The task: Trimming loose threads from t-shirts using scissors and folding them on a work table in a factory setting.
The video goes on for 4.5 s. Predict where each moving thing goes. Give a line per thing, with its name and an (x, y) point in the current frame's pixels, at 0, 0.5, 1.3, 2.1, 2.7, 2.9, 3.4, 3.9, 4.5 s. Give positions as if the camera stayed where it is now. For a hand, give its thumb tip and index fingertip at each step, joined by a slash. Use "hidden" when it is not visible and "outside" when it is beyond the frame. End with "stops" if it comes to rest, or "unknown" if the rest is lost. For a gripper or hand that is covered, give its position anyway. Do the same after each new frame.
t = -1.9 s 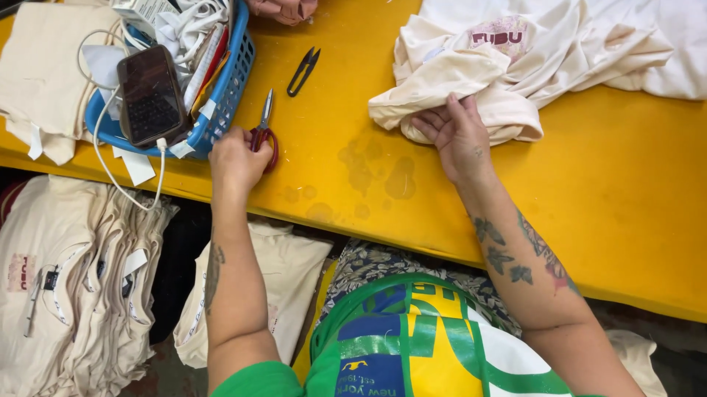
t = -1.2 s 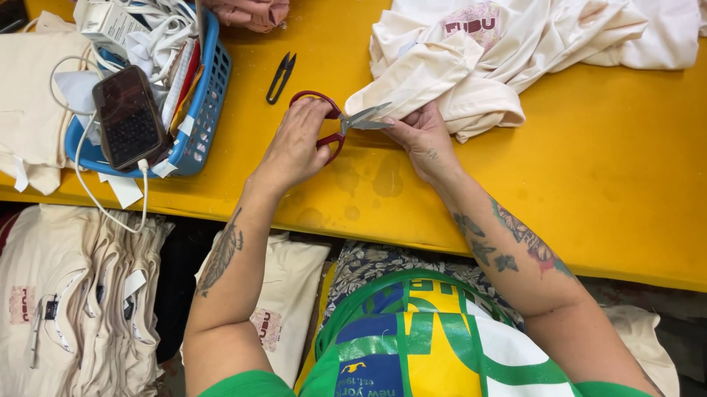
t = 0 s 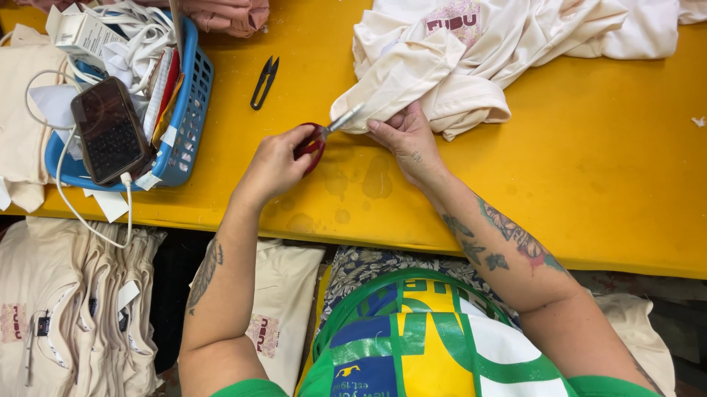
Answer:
red-handled scissors: (324, 132) (332, 117) (350, 114) (354, 122) (340, 109) (320, 109) (344, 122) (345, 120) (301, 121)
left hand: (310, 157)/(314, 127) (331, 138)/(325, 118) (332, 139)/(338, 102) (338, 149)/(342, 112) (333, 135)/(329, 108) (320, 135)/(314, 104) (328, 148)/(331, 110) (329, 145)/(332, 113) (298, 144)/(292, 119)
right hand: (367, 119)/(386, 93) (394, 96)/(390, 95) (381, 110)/(382, 100) (376, 112)/(377, 102) (381, 100)/(379, 93) (387, 93)/(385, 91) (379, 106)/(377, 96) (378, 106)/(376, 96) (604, 54)/(594, 30)

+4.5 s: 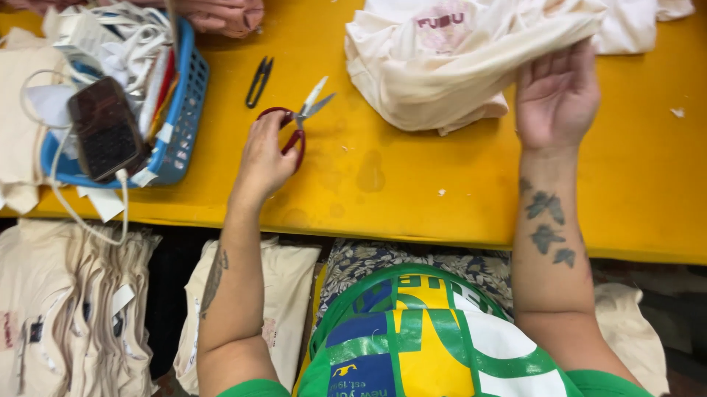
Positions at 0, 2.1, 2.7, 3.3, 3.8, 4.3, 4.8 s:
red-handled scissors: (298, 119) (301, 120) (301, 120) (292, 126) (260, 110) (397, 141) (409, 138)
cream FUBU t-shirt: (453, 61) (476, 53) (436, 89) (427, 89) (437, 92) (439, 88) (439, 82)
right hand: (588, 48)/(578, 25) (658, 28)/(627, 22) (522, 105)/(508, 97) (474, 132)/(479, 112) (472, 127)/(483, 113) (465, 130)/(483, 116) (458, 135)/(472, 118)

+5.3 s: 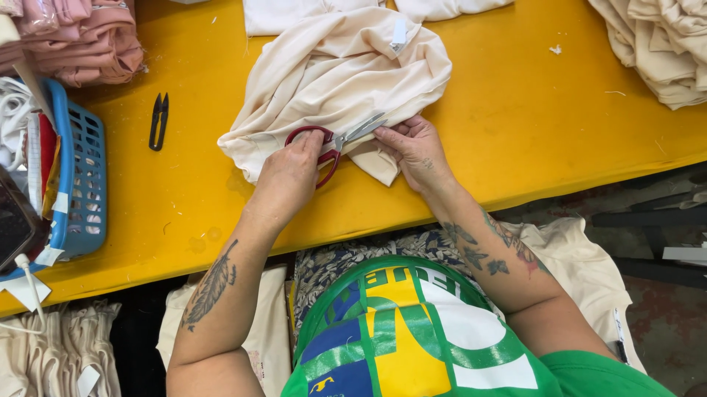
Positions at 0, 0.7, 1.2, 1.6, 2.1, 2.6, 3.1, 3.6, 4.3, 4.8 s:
red-handled scissors: (337, 143) (330, 144) (346, 135) (344, 136) (342, 139) (344, 136) (347, 136) (348, 136) (334, 119) (347, 134)
left hand: (308, 166)/(321, 135) (309, 170)/(317, 135) (316, 163)/(330, 127) (315, 162)/(329, 129) (316, 166)/(327, 136) (318, 163)/(328, 125) (317, 163)/(330, 125) (318, 164)/(330, 127) (335, 156)/(334, 124) (339, 157)/(335, 132)
right hand: (374, 132)/(381, 115) (387, 116)/(392, 104) (382, 124)/(389, 109) (378, 123)/(386, 109) (386, 111)/(388, 101) (383, 120)/(389, 105) (381, 123)/(388, 110) (381, 122)/(388, 112) (376, 120)/(383, 105) (382, 118)/(384, 103)

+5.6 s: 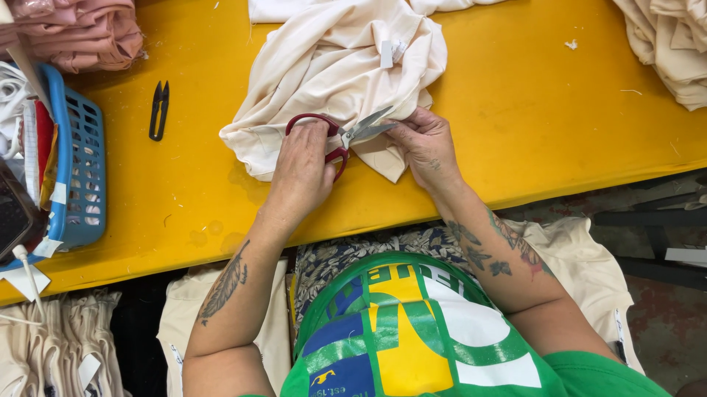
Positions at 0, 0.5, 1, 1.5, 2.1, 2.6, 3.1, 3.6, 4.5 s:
red-handled scissors: (344, 138) (343, 137) (342, 139) (339, 139) (346, 138) (351, 134) (286, 119) (151, 164) (142, 175)
cream FUBU t-shirt: (337, 79) (337, 79) (337, 78) (337, 78) (336, 78) (336, 77) (337, 78) (354, 90) (351, 127)
left hand: (323, 165)/(330, 132) (321, 162)/(328, 130) (322, 165)/(329, 137) (321, 166)/(326, 132) (327, 166)/(331, 130) (332, 164)/(337, 132) (290, 144)/(285, 128) (166, 169)/(153, 160) (282, 129)/(279, 102)
right hand: (379, 124)/(383, 106) (376, 125)/(380, 108) (378, 120)/(382, 103) (387, 117)/(393, 97) (384, 122)/(390, 102) (383, 122)/(390, 103) (385, 120)/(392, 98) (441, 98)/(433, 75) (405, 263)/(399, 246)

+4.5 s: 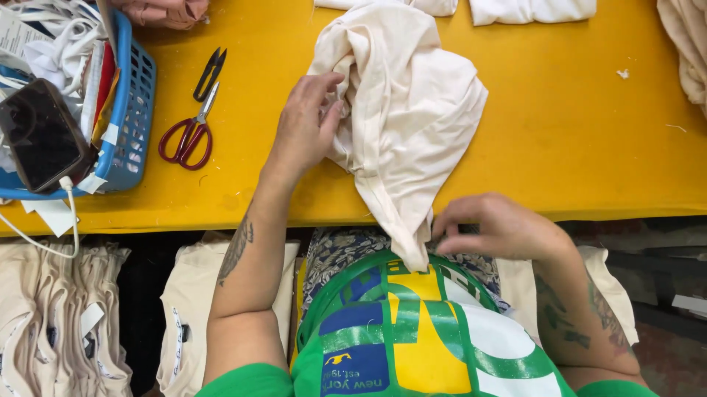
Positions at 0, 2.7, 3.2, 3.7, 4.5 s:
cream FUBU t-shirt: (398, 116) (377, 196) (398, 198) (423, 199) (426, 158)
right hand: (438, 251)/(433, 234) (650, 257)/(678, 219) unknown

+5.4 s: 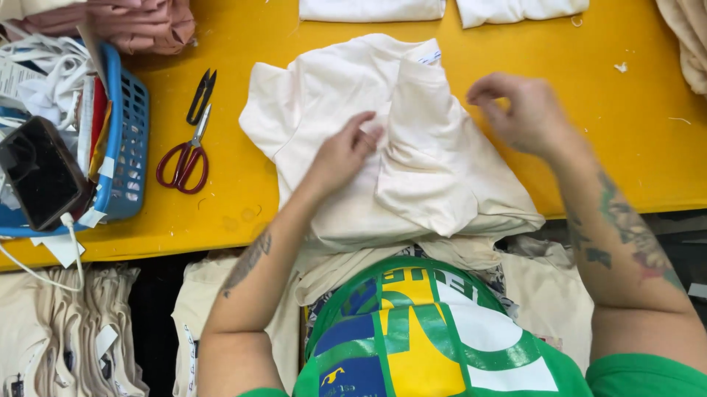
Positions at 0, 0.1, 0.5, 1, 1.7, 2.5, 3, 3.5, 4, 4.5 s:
cream FUBU t-shirt: (381, 165) (382, 164) (370, 161) (400, 161) (424, 139) (407, 163) (390, 156) (382, 152) (397, 153) (414, 157)
left hand: (379, 131)/(375, 112) (394, 158)/(384, 122) (376, 202)/(376, 181) (251, 110)/(223, 97) (340, 93)/(348, 61) (224, 96)/(224, 88) (305, 101)/(301, 79) (291, 105)/(298, 98) (280, 79)/(287, 72) (323, 53)/(322, 55)
right hand: (477, 106)/(466, 96) (455, 118)/(442, 100) (418, 147)/(410, 111) (408, 121)/(405, 76) (355, 128)/(338, 102) (352, 131)/(349, 97) (329, 116)/(335, 71) (348, 113)/(369, 103) (455, 76)/(457, 69) (499, 53)/(507, 50)

